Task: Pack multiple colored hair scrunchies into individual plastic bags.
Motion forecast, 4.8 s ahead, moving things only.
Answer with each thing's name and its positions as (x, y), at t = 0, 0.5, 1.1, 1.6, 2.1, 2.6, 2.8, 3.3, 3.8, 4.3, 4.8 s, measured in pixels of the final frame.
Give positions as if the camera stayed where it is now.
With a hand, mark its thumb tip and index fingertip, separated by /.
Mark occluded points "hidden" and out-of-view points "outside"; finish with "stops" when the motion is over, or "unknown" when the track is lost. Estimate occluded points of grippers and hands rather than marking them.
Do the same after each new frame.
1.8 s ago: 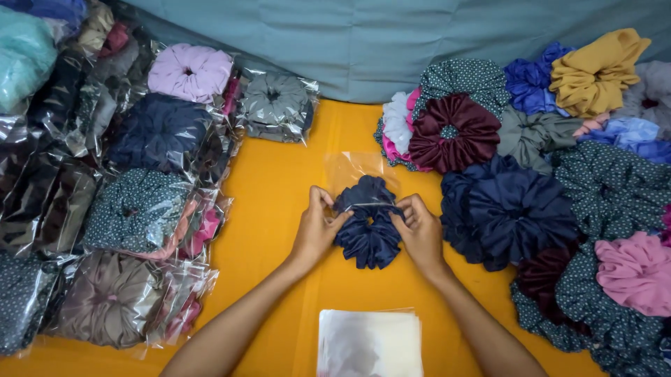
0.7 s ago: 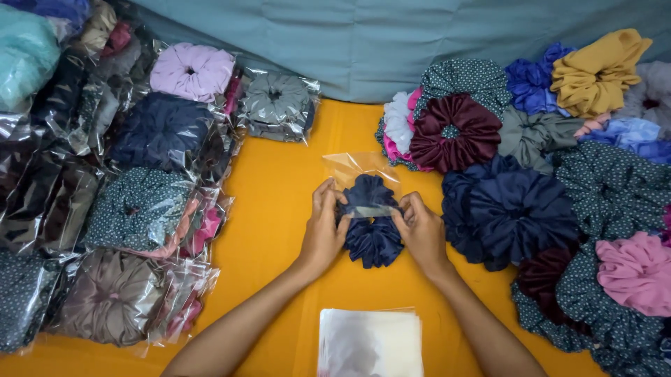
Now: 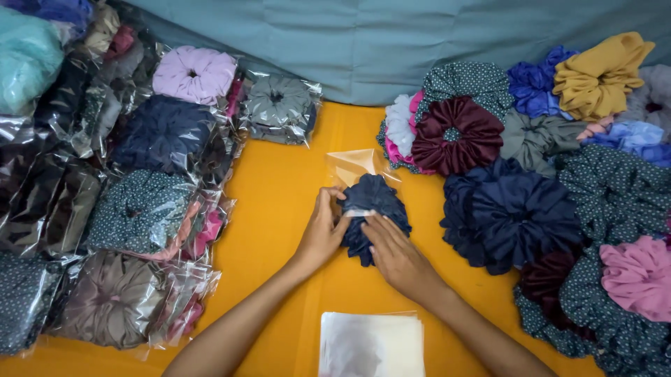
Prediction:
navy blue scrunchie: (372, 219) (371, 228) (372, 236) (366, 222) (359, 214) (364, 211) stops
clear plastic bag: (364, 183) (359, 192) (357, 203) (356, 201) (355, 206) (360, 205) stops
left hand: (349, 216)/(342, 200) (347, 217)/(341, 208) (345, 235)/(343, 223) (344, 240)/(342, 223) (342, 248)/(340, 222) (346, 244)/(345, 218) (348, 254)/(345, 219) stops
right hand: (372, 247)/(361, 227) (377, 247)/(366, 221) (361, 263)/(349, 234) (356, 238)/(347, 210) (357, 230)/(345, 203) (379, 246)/(357, 231) (378, 246)/(373, 232) (401, 244)/(408, 232) (403, 233)/(412, 224) (410, 232)/(410, 227) (407, 232)/(406, 228)

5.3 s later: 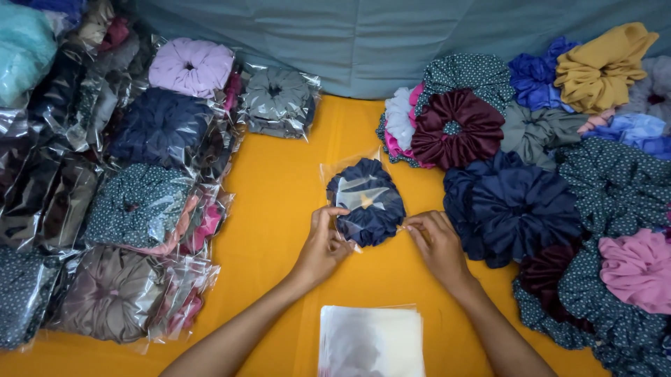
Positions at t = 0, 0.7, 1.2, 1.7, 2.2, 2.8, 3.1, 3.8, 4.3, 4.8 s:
navy blue scrunchie: (366, 202) (367, 204) (365, 202) (360, 200) (362, 202) (358, 195) (354, 193) (355, 192) stops
left hand: (350, 246)/(346, 216) (351, 246)/(353, 216) (367, 285)/(364, 254) (367, 280)/(363, 252) (366, 280)/(362, 252) (356, 286)/(364, 257) (356, 287)/(364, 257) (366, 286)/(364, 251) (366, 188)/(362, 168) (347, 177)/(361, 164)
right hand: (409, 227)/(407, 223) (403, 243)/(388, 238) (378, 243)/(371, 241) (356, 227)/(343, 201) (361, 224)/(345, 196) (339, 213)/(334, 186) (340, 205)/(331, 182) (332, 202)/(330, 176) (332, 206)/(333, 176) (346, 203)/(339, 184)

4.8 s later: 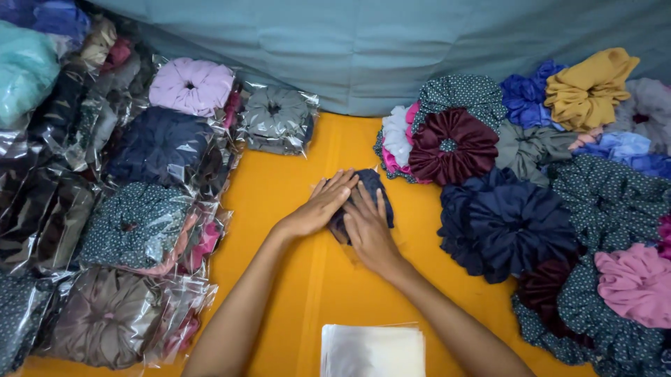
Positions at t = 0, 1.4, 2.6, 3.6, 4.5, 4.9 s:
left hand: (346, 191)/(359, 178) (378, 225)/(385, 196) (381, 225)/(388, 201) (386, 242)/(395, 214) (379, 240)/(393, 214) (374, 234)/(394, 214)
right hand: (345, 217)/(339, 198) (354, 254)/(355, 236) (349, 261)/(360, 237) (353, 249)/(361, 232) (407, 227)/(413, 211) (407, 231)/(406, 212)

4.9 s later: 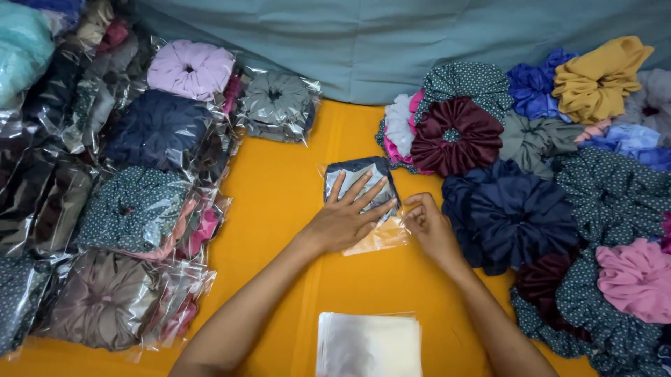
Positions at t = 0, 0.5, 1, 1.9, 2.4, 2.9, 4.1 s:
left hand: (375, 224)/(396, 204) (375, 229)/(394, 211) (377, 234)/(375, 213) (338, 241)/(344, 236) (344, 236)/(339, 235) (345, 229)/(338, 227) (344, 238)/(346, 221)
right hand: (409, 221)/(408, 203) (409, 233)/(397, 229) (401, 236)/(396, 236) (401, 224)/(402, 221) (406, 220)/(404, 216) (407, 218)/(419, 214) (404, 236)/(399, 210)

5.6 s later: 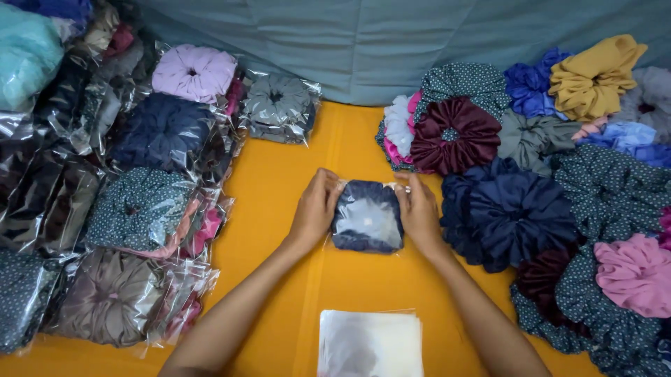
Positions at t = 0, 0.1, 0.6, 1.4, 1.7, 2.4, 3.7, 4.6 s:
left hand: (342, 185)/(335, 180) (344, 186)/(337, 183) (373, 204)/(371, 182) (372, 212)/(368, 182) (372, 213)/(368, 183) (372, 212)/(368, 183) (372, 212)/(368, 183) (348, 198)/(350, 172)
right hand: (399, 184)/(396, 173) (398, 185)/(395, 177) (396, 188)/(394, 178) (388, 196)/(392, 178) (380, 224)/(378, 191) (377, 225)/(378, 191) stops

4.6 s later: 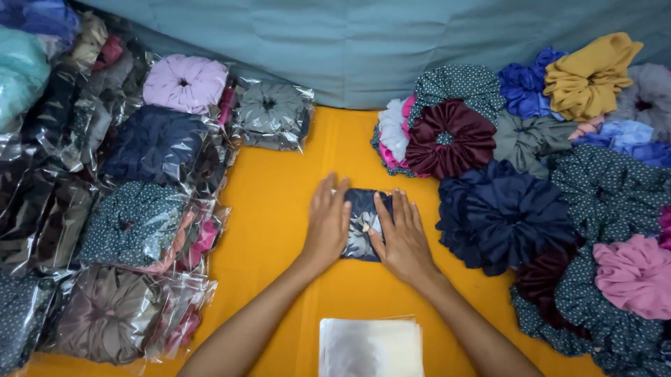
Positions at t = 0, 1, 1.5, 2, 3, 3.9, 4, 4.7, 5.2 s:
navy blue scrunchie: (365, 224) (363, 224) (352, 221) (320, 188) (274, 88) (277, 98) (278, 99) (282, 104) (282, 104)
clear plastic bag: (365, 224) (363, 224) (352, 221) (320, 188) (274, 88) (277, 98) (278, 99) (282, 104) (282, 104)
left hand: (346, 205)/(347, 179) (329, 190)/(324, 185) (320, 182)/(313, 181) (288, 147)/(284, 144) (261, 75)/(250, 55) (275, 88)/(262, 69) (274, 89)/(262, 70) (280, 95)/(269, 79) (278, 92)/(267, 77)
right hand: (371, 230)/(375, 194) (370, 231)/(392, 177) (372, 217)/(385, 177) (342, 188)/(359, 149) (291, 85)/(314, 62) (306, 120)/(311, 81) (326, 124)/(323, 90) (458, 127)/(473, 96) (458, 138)/(486, 98)

